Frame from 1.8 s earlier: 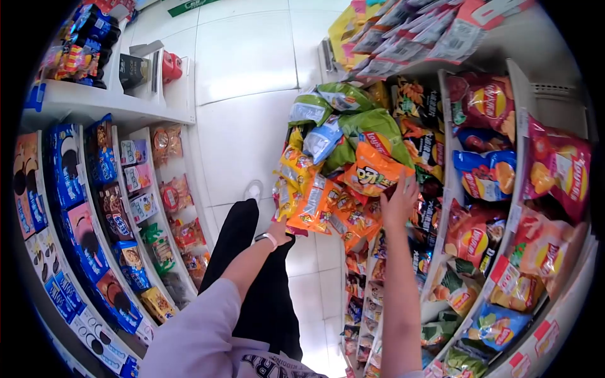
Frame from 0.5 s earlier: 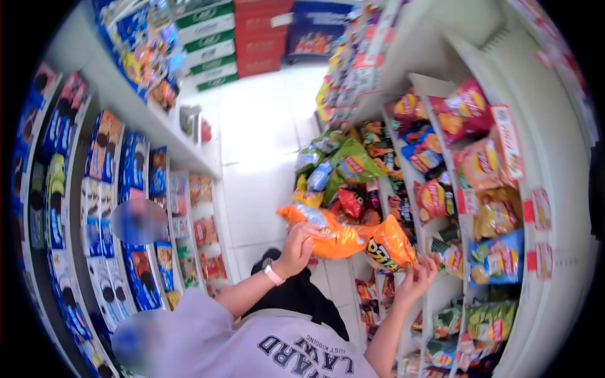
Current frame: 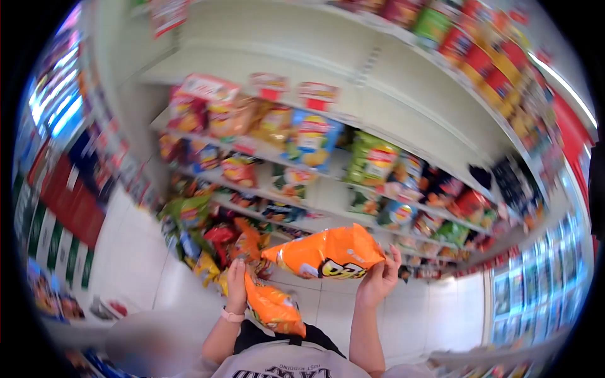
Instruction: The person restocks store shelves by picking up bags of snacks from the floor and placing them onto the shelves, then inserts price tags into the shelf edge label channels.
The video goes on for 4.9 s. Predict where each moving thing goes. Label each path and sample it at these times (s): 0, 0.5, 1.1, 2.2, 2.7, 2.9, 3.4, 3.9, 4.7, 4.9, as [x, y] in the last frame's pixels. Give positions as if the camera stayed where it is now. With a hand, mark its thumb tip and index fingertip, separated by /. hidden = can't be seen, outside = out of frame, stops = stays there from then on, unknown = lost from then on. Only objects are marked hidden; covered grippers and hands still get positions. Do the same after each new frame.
orange chip bag with chef picture: [329, 254] [449, 276] [511, 239] [489, 162] [495, 162] [494, 161] [491, 160] [501, 167] stops
orange chip bag with chef picture: [275, 308] [393, 293] [469, 263] [491, 242] [489, 255] [489, 252] [491, 249] [499, 189] [502, 172] [505, 171]
left hand: [241, 259]/[245, 271] [405, 248]/[400, 258] [470, 230]/[468, 239] [487, 230]/[485, 236] [485, 246]/[483, 250] [486, 242]/[483, 248] [490, 239]/[486, 244] [518, 164]/[515, 168] [504, 178]/[505, 161] [506, 176]/[507, 161]
right hand: [379, 259]/[380, 257] [484, 282]/[484, 279] [529, 254]/[530, 252] [507, 153]/[510, 149] [503, 153]/[513, 148] [502, 152]/[512, 149] [503, 147]/[508, 150] [523, 187]/[518, 180] [506, 197]/[512, 188] [508, 201]/[513, 192]

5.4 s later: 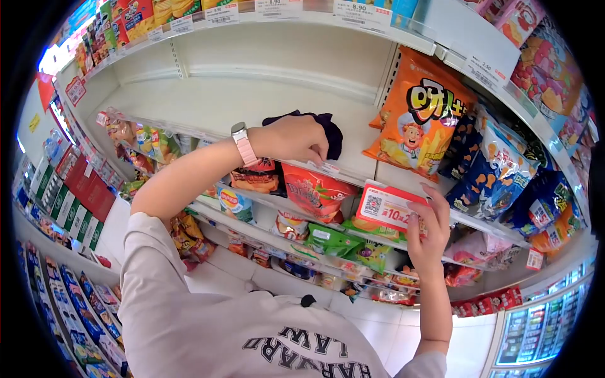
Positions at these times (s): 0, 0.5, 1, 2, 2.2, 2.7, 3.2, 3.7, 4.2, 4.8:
small white price tag: [326, 167] [328, 166] [346, 161] [387, 176] [383, 174] [374, 175] [359, 175] stops
left hand: [316, 164]/[317, 161] [324, 157]/[322, 156] [341, 151]/[339, 148] [346, 199]/[351, 176] [344, 199]/[351, 177] [345, 199]/[349, 180] [336, 186]/[340, 171] [323, 185]/[329, 169] [322, 191]/[328, 170] [318, 188]/[326, 170]
right hand: [413, 216]/[412, 207] [435, 238]/[434, 228] [422, 240]/[420, 233] [397, 177]/[398, 172] [392, 174]/[392, 167] [383, 170]/[383, 167] [367, 171]/[368, 168] [364, 174]/[367, 170] [369, 180]/[369, 175] [365, 178]/[362, 172]

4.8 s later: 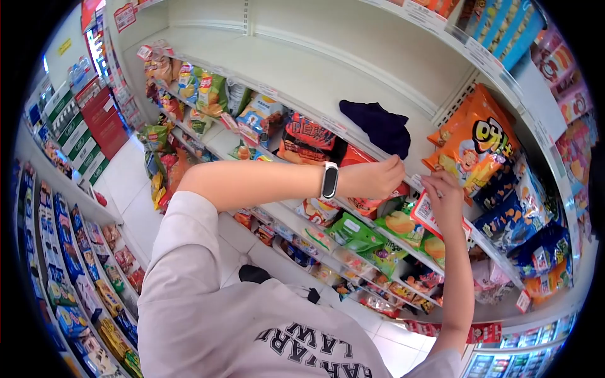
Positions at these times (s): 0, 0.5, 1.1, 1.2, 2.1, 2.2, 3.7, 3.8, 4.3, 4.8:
left hand: [382, 180]/[396, 166] [382, 182]/[396, 166] [381, 181]/[395, 164] [379, 181]/[394, 165] [391, 178]/[404, 168] [391, 179]/[407, 167] [393, 185]/[406, 170] [392, 186]/[407, 170] [415, 183]/[421, 175] [420, 184]/[426, 173]
right hand: [426, 184]/[426, 177] [425, 181]/[426, 179] [425, 184]/[426, 181] [425, 185]/[426, 182] [424, 181]/[424, 177] [422, 180]/[423, 176] [421, 180]/[422, 176] [421, 181]/[422, 178] [451, 222]/[450, 209] [377, 283]/[370, 279]

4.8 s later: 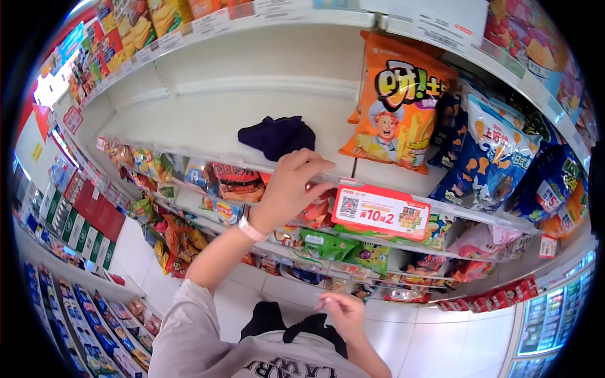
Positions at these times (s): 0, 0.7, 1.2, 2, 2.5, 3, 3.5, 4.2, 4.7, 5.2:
orange chip bag with chef picture: hidden hidden hidden hidden hidden [175, 243] [175, 243] [156, 250] [129, 263] [141, 253]
orange chip bag with purple flavor label: hidden hidden hidden hidden hidden [166, 222] [163, 221] [145, 222] [101, 216] [116, 246]
left hand: [327, 182]/[328, 168] [181, 303]/[180, 298] [142, 315]/[140, 310] [134, 277]/[134, 273] [125, 261]/[124, 260] [119, 278]/[120, 276] [119, 289]/[122, 288] [132, 271]/[131, 266] [111, 250]/[101, 241] [125, 254]/[120, 241]
right hand: [326, 300]/[317, 297] [167, 324]/[165, 324] [133, 333]/[133, 334] [113, 291]/[101, 280] [126, 252]/[123, 244] [169, 240]/[176, 238] [171, 234]/[178, 235] [154, 241]/[158, 243] [125, 249]/[130, 255] [128, 258]/[132, 264]

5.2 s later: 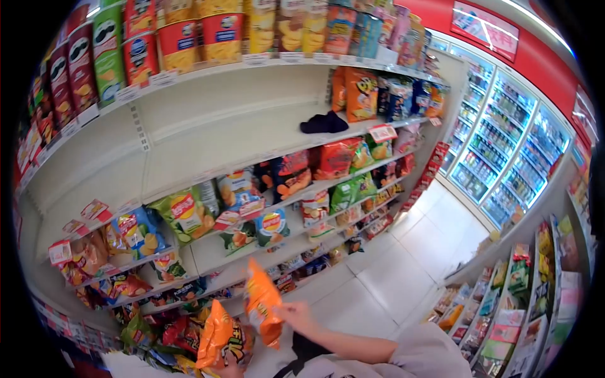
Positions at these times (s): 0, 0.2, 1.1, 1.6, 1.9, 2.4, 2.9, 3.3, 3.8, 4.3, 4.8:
orange chip bag with chef picture: [264, 302] [348, 234] [381, 98] [371, 100] stops
orange chip bag with purple flavor label: [223, 338] [254, 317] [340, 202] [333, 194] [315, 190] [317, 201] [328, 209] [334, 208] [330, 208] [320, 201] [315, 100]
left hand: [228, 346]/[203, 343] [253, 331]/[229, 328] [339, 222]/[318, 208] [331, 212]/[312, 196] [309, 203]/[285, 196] [314, 210]/[288, 212] [328, 219]/[301, 226] [336, 216]/[308, 222] [334, 214]/[304, 221] [327, 210]/[295, 213] [318, 84]/[305, 81]
right hand: [273, 308]/[275, 316] [375, 226]/[366, 227] [384, 92]/[384, 90] [365, 95]/[375, 79] [382, 97]/[395, 85] [439, 145]/[433, 135] [451, 150]/[447, 140] [453, 152]/[449, 141] [452, 155]/[448, 143] [371, 115]/[367, 102] [334, 133]/[329, 122]

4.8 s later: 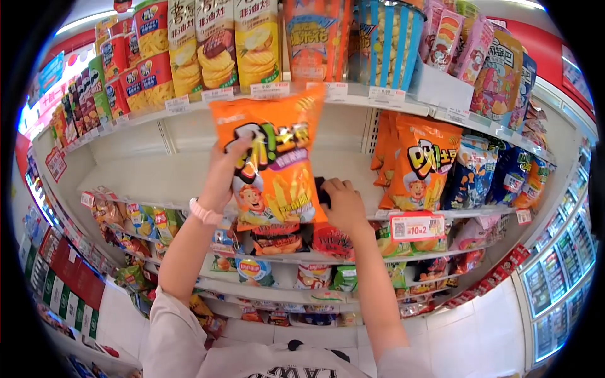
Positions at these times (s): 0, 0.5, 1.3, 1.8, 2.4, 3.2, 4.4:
orange chip bag with purple flavor label: [271, 159] [271, 176] [346, 141] [341, 133] stops
dark purple cloth: [321, 191] [317, 191] [375, 244] [364, 239] [283, 177] [193, 180] [193, 180]
left hand: [248, 139]/[246, 129] [249, 153]/[260, 137] [336, 107]/[333, 103] [330, 146]/[332, 140] [233, 226]/[231, 224] [158, 279]/[156, 274] [142, 332]/[143, 328]
right hand: [324, 207]/[326, 189] [333, 195]/[338, 179] [391, 253]/[408, 246] [379, 256]/[393, 235] [296, 178]/[306, 169] [200, 163]/[209, 147] [146, 325]/[147, 322]

